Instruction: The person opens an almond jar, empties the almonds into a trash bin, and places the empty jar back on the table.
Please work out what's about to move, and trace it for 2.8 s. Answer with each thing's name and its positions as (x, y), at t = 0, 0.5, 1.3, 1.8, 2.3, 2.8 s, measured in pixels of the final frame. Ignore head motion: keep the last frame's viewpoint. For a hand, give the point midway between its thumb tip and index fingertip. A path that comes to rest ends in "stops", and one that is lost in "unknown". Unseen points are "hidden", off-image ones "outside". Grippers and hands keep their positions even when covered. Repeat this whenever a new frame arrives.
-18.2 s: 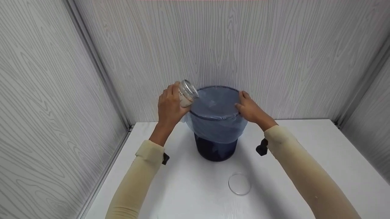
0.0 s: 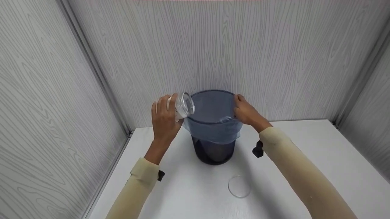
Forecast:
clear glass jar: (180, 106) (179, 109) (180, 113) (180, 115) (181, 116) (180, 119)
left hand: (177, 102) (177, 105) (177, 109) (177, 111) (178, 112) (177, 115)

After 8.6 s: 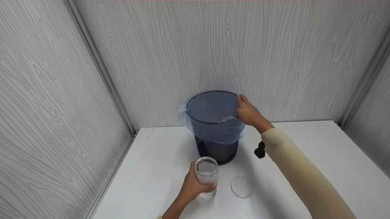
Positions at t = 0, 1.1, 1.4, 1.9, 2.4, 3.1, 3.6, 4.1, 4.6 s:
left hand: (207, 168) (209, 172) (209, 172) (208, 173) (208, 174) (208, 176) (207, 175) (203, 175) (198, 177)

